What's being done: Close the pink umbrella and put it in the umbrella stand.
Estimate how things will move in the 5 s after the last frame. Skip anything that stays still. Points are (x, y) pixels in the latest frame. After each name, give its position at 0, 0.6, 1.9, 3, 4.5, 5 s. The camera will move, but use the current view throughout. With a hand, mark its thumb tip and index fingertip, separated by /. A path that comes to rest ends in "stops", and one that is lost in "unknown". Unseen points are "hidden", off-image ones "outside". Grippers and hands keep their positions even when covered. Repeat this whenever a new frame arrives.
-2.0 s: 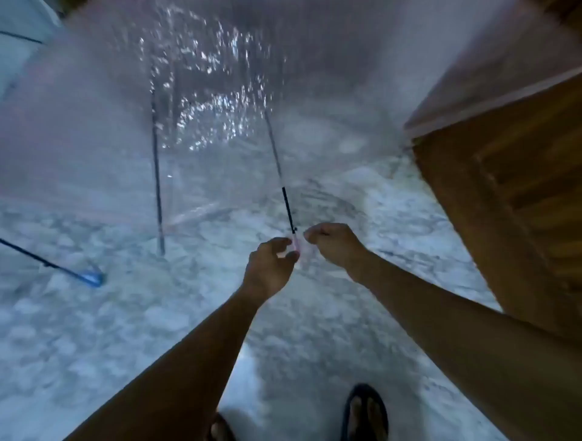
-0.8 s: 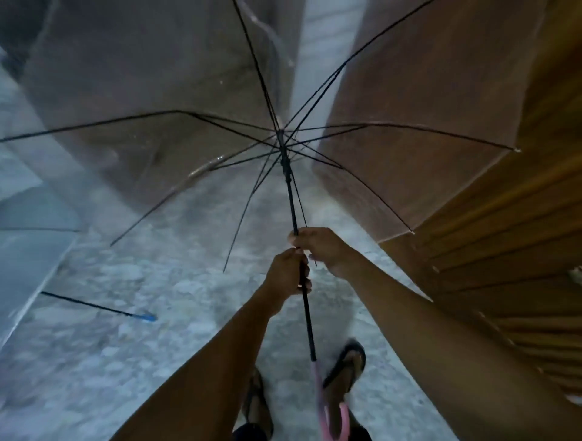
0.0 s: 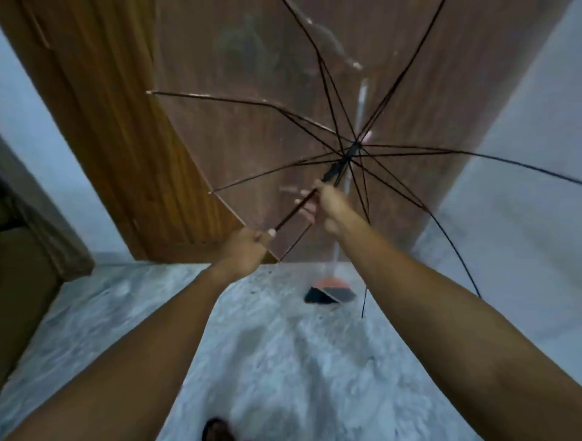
pink translucent umbrella: (338, 168) outside outside (506, 51) (510, 66) (476, 74)
left hand: (274, 228)/(257, 251) (462, 210)/(415, 234) (488, 135)/(475, 149) (461, 114)/(470, 120) (485, 74)/(462, 98) (485, 89)/(479, 96)
right hand: (313, 185)/(303, 190) outside/(568, 120) (507, 100)/(519, 102) (466, 99)/(465, 98) (486, 115)/(485, 115) (454, 122)/(486, 90)

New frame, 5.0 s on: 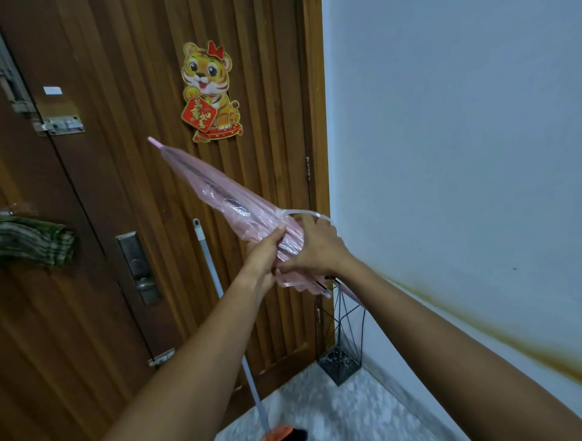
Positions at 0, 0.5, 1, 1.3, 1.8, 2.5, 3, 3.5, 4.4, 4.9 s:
pink translucent umbrella: (266, 229) (269, 253) (228, 266) (230, 276) (243, 262) (248, 236) (254, 246) (282, 253) (269, 256) (286, 259)
left hand: (288, 228)/(290, 230) (286, 286)/(264, 234) (264, 253)/(267, 249) (258, 264)/(258, 259) (263, 251)/(262, 247) (251, 248)/(246, 248) (271, 244)/(259, 242) (292, 249)/(305, 242) (284, 245)/(284, 234) (300, 241)/(307, 246)
right hand: (277, 269)/(295, 221) (319, 263)/(306, 243) (282, 239)/(287, 242) (297, 225)/(291, 234) (287, 218)/(292, 237) (302, 218)/(297, 235) (298, 220)/(303, 233) (302, 212)/(296, 215) (301, 212)/(320, 226) (301, 211)/(296, 206)

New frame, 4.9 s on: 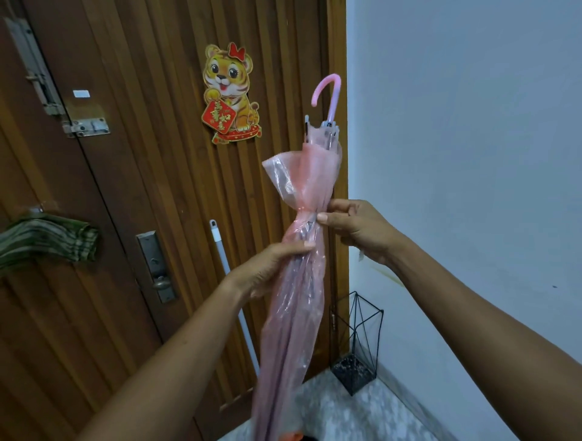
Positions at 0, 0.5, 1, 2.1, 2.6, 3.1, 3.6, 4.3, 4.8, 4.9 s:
pink translucent umbrella: (300, 268) (290, 256) (304, 266) (308, 266) (299, 250) (302, 250) (306, 247) (349, 240) (362, 226) (357, 224)
left hand: (316, 251)/(322, 255) (303, 268)/(302, 251) (315, 274)/(343, 265) (317, 274)/(344, 265) (315, 266)/(305, 234) (313, 279)/(317, 241) (303, 227)/(327, 252) (345, 223)/(359, 223) (348, 214)/(351, 210) (345, 212)/(348, 209)
right hand: (318, 218)/(312, 213) (309, 222)/(323, 229) (318, 219)/(318, 227) (320, 217)/(328, 220) (298, 228)/(307, 226) (311, 222)/(308, 215) (315, 224)/(310, 224) (353, 218)/(349, 216) (356, 218)/(355, 209) (352, 219)/(352, 211)

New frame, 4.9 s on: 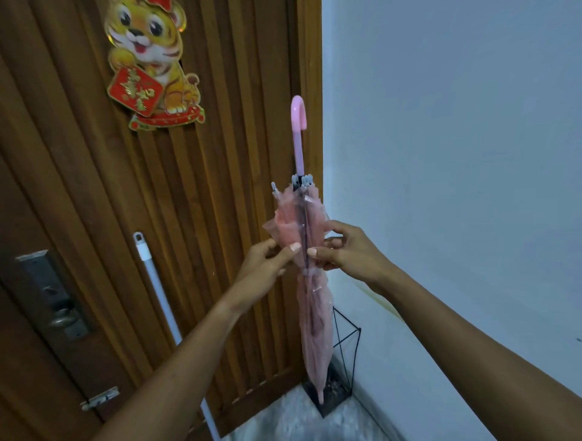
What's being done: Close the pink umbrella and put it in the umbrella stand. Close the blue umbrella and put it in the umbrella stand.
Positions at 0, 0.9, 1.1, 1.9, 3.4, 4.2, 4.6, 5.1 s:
pink translucent umbrella: (311, 273) (331, 284) (330, 306) (333, 336) (329, 345) stops
left hand: (298, 243)/(305, 235) (329, 262)/(327, 263) (328, 279)/(325, 279) (327, 305)/(327, 310) outside unknown
right hand: (310, 252)/(311, 239) (333, 265)/(332, 258) (330, 283)/(330, 278) (330, 309)/(331, 308) outside unknown

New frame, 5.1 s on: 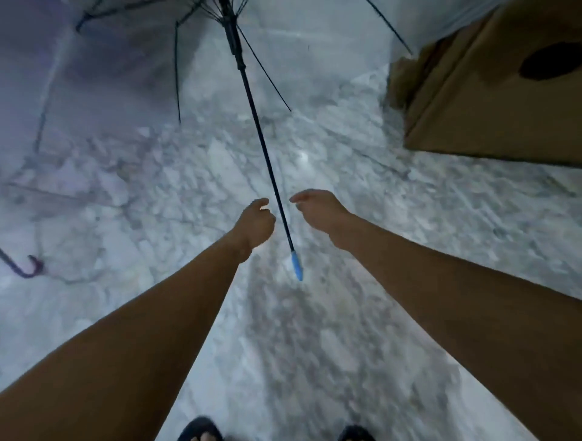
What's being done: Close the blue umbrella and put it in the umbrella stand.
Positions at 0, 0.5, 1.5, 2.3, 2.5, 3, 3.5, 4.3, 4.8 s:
blue translucent umbrella: (235, 41) outside hidden hidden hidden hidden hidden hidden hidden
left hand: (271, 217)/(268, 201) (279, 217)/(282, 237) unknown
right hand: (304, 206)/(290, 203) (234, 135)/(233, 129) unknown

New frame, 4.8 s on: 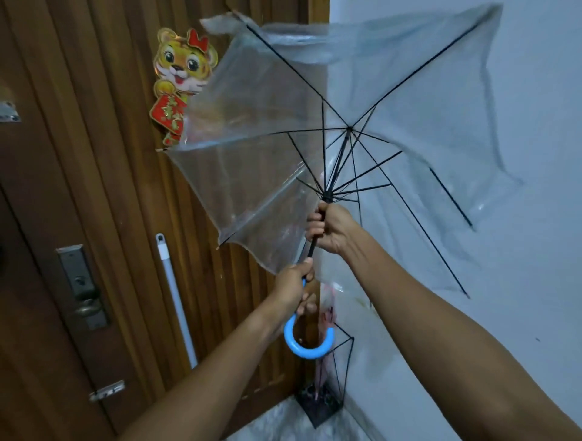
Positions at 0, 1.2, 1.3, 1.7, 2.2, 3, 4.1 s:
blue translucent umbrella: (335, 173) (323, 212) (320, 211) (306, 204) (302, 212) (286, 219) (288, 272)
left hand: (309, 259)/(309, 279) (303, 265)/(303, 290) (303, 264)/(304, 289) (288, 255)/(290, 282) (294, 267)/(294, 297) (272, 212)/(251, 219) (289, 310)/(275, 239)
right hand: (317, 208)/(320, 211) (308, 232)/(293, 255) (308, 232)/(295, 250) (301, 247)/(291, 251) (357, 194)/(353, 213) (301, 229)/(294, 231) (320, 263)/(307, 262)

